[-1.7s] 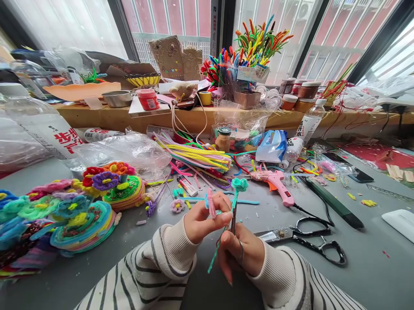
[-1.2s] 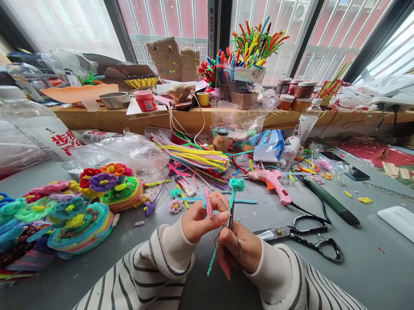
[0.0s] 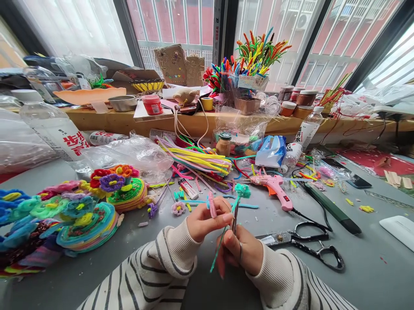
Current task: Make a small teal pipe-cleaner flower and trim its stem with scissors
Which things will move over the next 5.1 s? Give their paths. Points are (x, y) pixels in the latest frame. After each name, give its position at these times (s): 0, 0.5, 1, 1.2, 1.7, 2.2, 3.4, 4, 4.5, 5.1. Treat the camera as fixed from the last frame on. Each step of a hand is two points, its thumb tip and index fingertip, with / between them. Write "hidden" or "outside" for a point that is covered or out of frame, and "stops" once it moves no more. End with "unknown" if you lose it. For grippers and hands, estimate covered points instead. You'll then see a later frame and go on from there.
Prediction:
small metal scissors: (235, 224) (233, 222) (234, 224) (237, 224) (233, 231) (233, 236) (233, 232) (233, 230) (236, 225) (232, 231)
left hand: (233, 217)/(228, 227) (229, 214)/(225, 223) (227, 213)/(223, 223) (226, 210)/(223, 223) (229, 214)/(225, 227) (231, 219)/(226, 232) (230, 217)/(226, 227) (233, 219)/(227, 230) (233, 217)/(226, 222) (232, 221)/(227, 226)
right hand: (226, 233)/(220, 278) (221, 232)/(224, 280) (230, 235)/(216, 284) (233, 234)/(216, 282) (225, 250)/(231, 277) (223, 251)/(234, 272) (225, 252)/(225, 290) (223, 248)/(229, 285) (226, 238)/(231, 276) (224, 251)/(228, 285)

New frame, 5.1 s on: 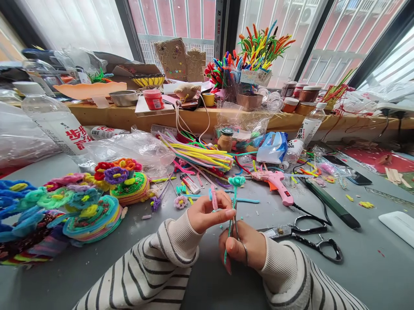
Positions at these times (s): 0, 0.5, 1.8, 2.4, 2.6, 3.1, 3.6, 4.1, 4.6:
right hand: (227, 242)/(229, 275) (218, 242)/(239, 272) (227, 237)/(233, 260) (221, 236)/(235, 260) (220, 240)/(236, 259) (228, 247)/(236, 281) (229, 245)/(230, 277) (229, 239)/(231, 275) (219, 235)/(218, 270)

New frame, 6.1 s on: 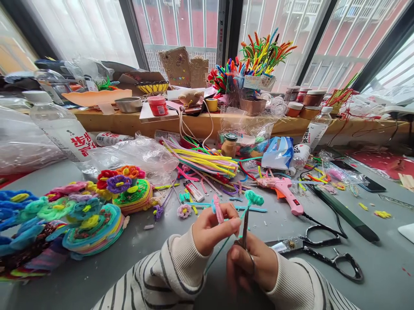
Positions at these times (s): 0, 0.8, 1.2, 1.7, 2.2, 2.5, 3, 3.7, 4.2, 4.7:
small metal scissors: (245, 234) (247, 235) (246, 237) (247, 239) (247, 242) (247, 242) (245, 240) (248, 238) stops
left hand: (241, 223)/(235, 234) (244, 230)/(235, 236) (245, 229)/(237, 238) (245, 231)/(236, 237) (246, 232)/(237, 238) (247, 234)/(236, 239) (246, 234)/(237, 240) (245, 230)/(240, 241) stops
right hand: (229, 249)/(230, 297) (235, 246)/(224, 278) (228, 246)/(231, 285) (238, 258)/(233, 282) (239, 261)/(239, 283) (240, 264)/(242, 273) (230, 256)/(242, 279) (243, 265)/(240, 288) (234, 251)/(250, 291) (231, 251)/(243, 290)

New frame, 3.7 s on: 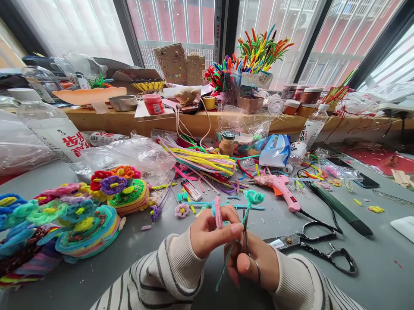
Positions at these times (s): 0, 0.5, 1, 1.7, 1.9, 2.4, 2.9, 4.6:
small metal scissors: (246, 236) (245, 233) (244, 234) (243, 227) (243, 231) (246, 230) (245, 228) hidden
left hand: (243, 229)/(238, 240) (245, 230)/(238, 239) (245, 227)/(239, 238) (242, 220)/(237, 232) (242, 219)/(238, 229) (242, 222)/(239, 233) stops
right hand: (241, 264)/(239, 286) (232, 250)/(248, 288) (229, 249)/(241, 287) (225, 245)/(246, 286) (226, 245)/(243, 289) (238, 248)/(238, 280) (228, 239)/(245, 279) unknown

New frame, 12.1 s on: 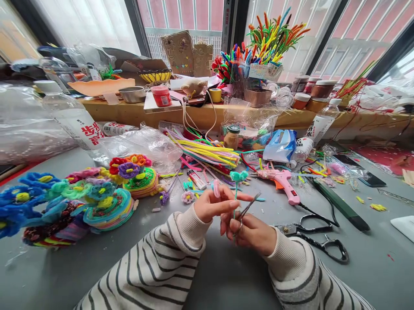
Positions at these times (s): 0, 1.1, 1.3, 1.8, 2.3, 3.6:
teal pipe-cleaner flower: (236, 193) (221, 179) (221, 182) (225, 191) (223, 187) (225, 192)
small metal scissors: (243, 214) (242, 197) (240, 198) (230, 219) (229, 214) (229, 214)
pink and blue pipe-cleaner piece: (216, 189) (202, 176) (201, 177) (207, 182) stops
left hand: (237, 203)/(231, 204) (225, 180)/(222, 183) (220, 177)/(217, 181) (225, 183)/(218, 189) (224, 180)/(220, 182) (226, 182)/(222, 183)
right hand: (231, 221)/(223, 233) (232, 207)/(236, 220) (235, 210)/(231, 227) (234, 240)/(227, 249) (226, 229)/(232, 245) (235, 230)/(229, 246)

